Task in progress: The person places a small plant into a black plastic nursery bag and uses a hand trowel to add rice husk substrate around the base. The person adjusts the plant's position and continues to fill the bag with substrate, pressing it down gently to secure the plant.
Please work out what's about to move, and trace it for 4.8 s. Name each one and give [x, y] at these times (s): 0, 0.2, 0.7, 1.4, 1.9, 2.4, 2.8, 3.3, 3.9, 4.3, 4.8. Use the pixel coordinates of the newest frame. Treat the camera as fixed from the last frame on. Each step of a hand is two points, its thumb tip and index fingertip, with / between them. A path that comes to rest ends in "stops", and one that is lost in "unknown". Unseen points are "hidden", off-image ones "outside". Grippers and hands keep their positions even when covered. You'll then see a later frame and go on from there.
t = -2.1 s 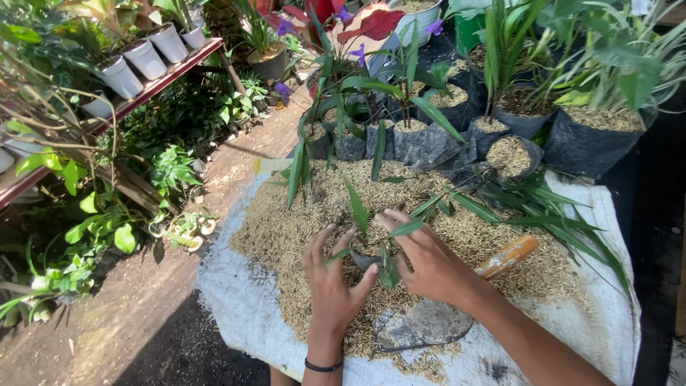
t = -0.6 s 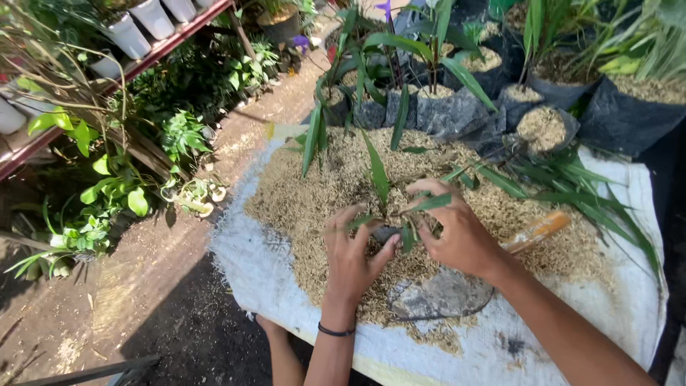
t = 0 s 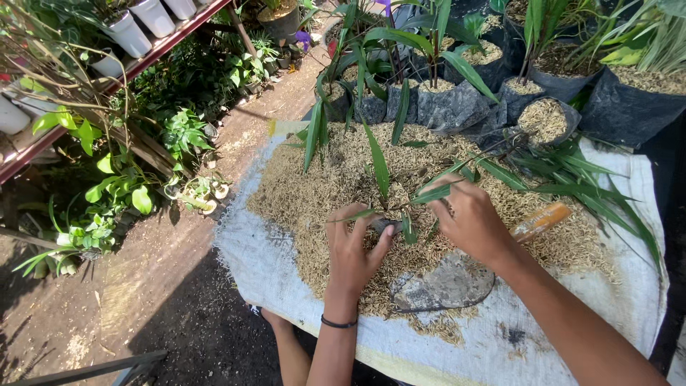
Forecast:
left hand: [391, 230]/[379, 221] [389, 229]/[371, 209] [402, 230]/[377, 194] [395, 231]/[376, 204] [393, 230]/[377, 204] [391, 232]/[378, 212] [390, 233]/[380, 213] [391, 233]/[384, 215] [395, 231]/[380, 198] [394, 230]/[380, 200] [392, 231]/[380, 208]
right hand: [434, 203]/[426, 195] [439, 219]/[400, 170] [429, 230]/[387, 189] [430, 224]/[393, 197] [428, 229]/[392, 189] [432, 230]/[395, 189] [428, 229]/[397, 196] [434, 233]/[393, 191] [434, 232]/[393, 185] [427, 232]/[387, 187] [429, 237]/[390, 201]

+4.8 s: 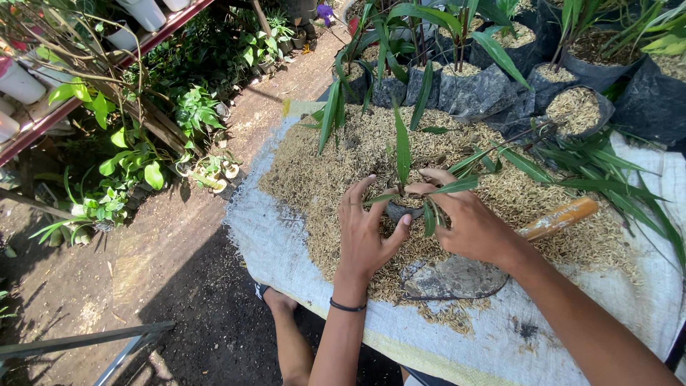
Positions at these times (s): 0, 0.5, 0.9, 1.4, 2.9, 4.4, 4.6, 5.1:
left hand: [408, 219]/[397, 195] [409, 218]/[397, 193] [408, 219]/[397, 196] [406, 218]/[396, 193] [417, 217]/[395, 176] [412, 221]/[402, 208] [378, 238]/[367, 215] [336, 327]/[324, 349]
right hand: [446, 227]/[408, 188] [444, 223]/[403, 191] [443, 224]/[408, 194] [455, 216]/[411, 179] [455, 222]/[412, 168] [448, 205]/[425, 199] [502, 195]/[489, 169] [539, 217]/[546, 245]

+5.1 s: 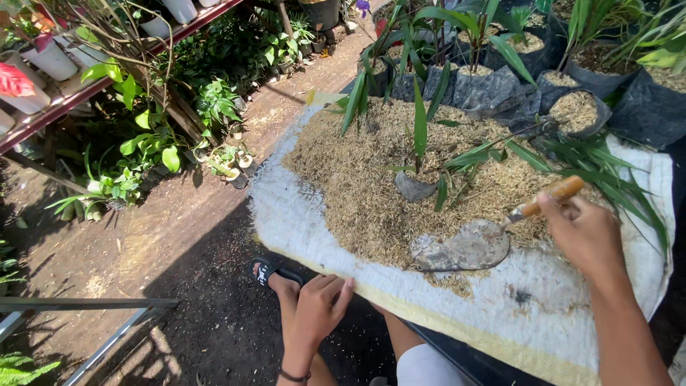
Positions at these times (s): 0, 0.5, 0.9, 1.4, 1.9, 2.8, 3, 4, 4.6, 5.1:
hand trowel with orange handle: [489, 231] [507, 234] [474, 241] [568, 183] [521, 136] [487, 227] [480, 234] stops
left hand: [351, 281]/[339, 301] [366, 291]/[361, 280] [372, 231]/[373, 226] [431, 202]/[399, 148] [439, 194]/[409, 143] [441, 187]/[419, 159] [439, 189]/[415, 158] [442, 191]/[420, 167] [439, 192]/[417, 174] [439, 193]/[414, 160]
right hand: [541, 195]/[546, 223] [571, 190]/[584, 184] [527, 219]/[520, 226] [681, 157]/[625, 175] [602, 135]/[620, 125] [518, 180]/[527, 170] [460, 193]/[435, 155] [464, 194]/[425, 148] [466, 197]/[428, 159] [462, 191]/[436, 175]

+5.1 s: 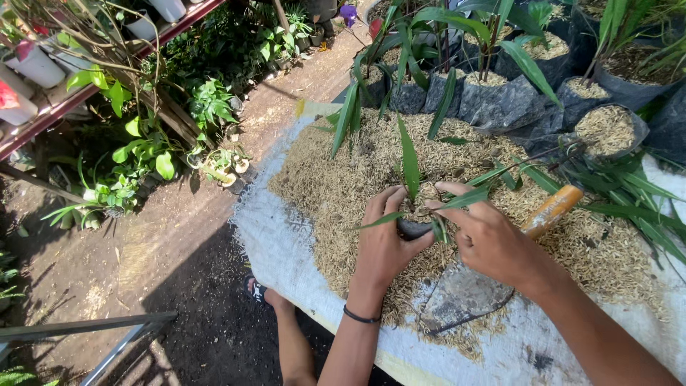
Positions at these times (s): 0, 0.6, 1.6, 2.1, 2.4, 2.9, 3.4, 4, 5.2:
left hand: [437, 231]/[408, 191] [435, 230]/[404, 202] [438, 235]/[408, 196] [439, 251]/[411, 215] [434, 255]/[408, 211] [425, 246]/[408, 214] [416, 241]/[412, 216] [410, 222]/[406, 199] [438, 231]/[413, 196]
right hand: [464, 229]/[433, 211] [469, 225]/[446, 219] [466, 228]/[430, 191] [461, 222]/[439, 210] [456, 220]/[435, 210] [450, 234]/[434, 220] [449, 233]/[433, 220] [464, 219]/[439, 182] [454, 235]/[430, 175]

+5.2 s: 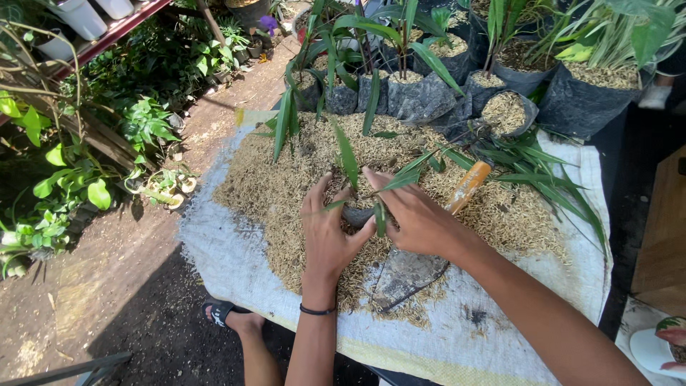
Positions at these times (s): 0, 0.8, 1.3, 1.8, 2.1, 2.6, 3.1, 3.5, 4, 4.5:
small black nursery bag with upright green seedling: [358, 208] [357, 213] [357, 211] [354, 207] [351, 208] [224, 223] [207, 197] [211, 199] stops
left hand: [378, 220]/[352, 191] [363, 222]/[351, 209] [371, 221]/[347, 209] [361, 226]/[320, 176] [355, 226]/[318, 176] [223, 249]/[176, 220] [215, 225]/[167, 199] [214, 218]/[161, 194] [202, 226]/[154, 212] [344, 181]/[350, 173]
right hand: [392, 221]/[362, 169] [390, 219]/[371, 200] [387, 222]/[364, 175] [353, 232]/[359, 157] [346, 229]/[358, 147] [214, 247]/[218, 170] [208, 211]/[205, 158] [226, 214]/[215, 164] [258, 213]/[252, 174] [509, 89]/[510, 84]

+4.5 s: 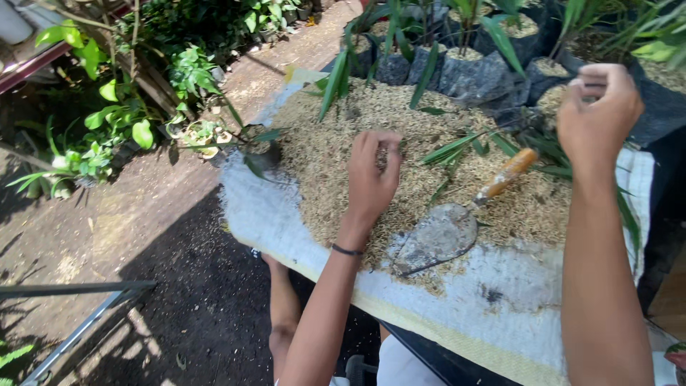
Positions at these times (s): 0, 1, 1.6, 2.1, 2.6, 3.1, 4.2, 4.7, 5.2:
black nursery bag of rice husk with drooping plant: [552, 105] [561, 109] [560, 110] [563, 72] [406, 144] [403, 185] [394, 187] [393, 181] [409, 179]
long-stemmed cutting with narrow green leaves: [482, 134] [491, 128] [512, 119] [502, 44] [366, 72] [369, 116] [358, 126] [437, 86] [493, 88]
left hand: [394, 146]/[401, 139] [498, 143]/[498, 125] [527, 131]/[523, 115] [516, 60]/[519, 60] [388, 81]/[397, 81] [377, 138]/[380, 136] [383, 200]/[371, 192] [413, 192]/[379, 159] [430, 191]/[410, 168]
right hand: [579, 79]/[582, 73] [574, 117]/[573, 124] [589, 112]/[578, 114] [590, 73]/[582, 77] [421, 142]/[412, 146] [438, 144]/[452, 94] [425, 127]/[422, 126] [440, 143]/[431, 128] [433, 144]/[435, 138]

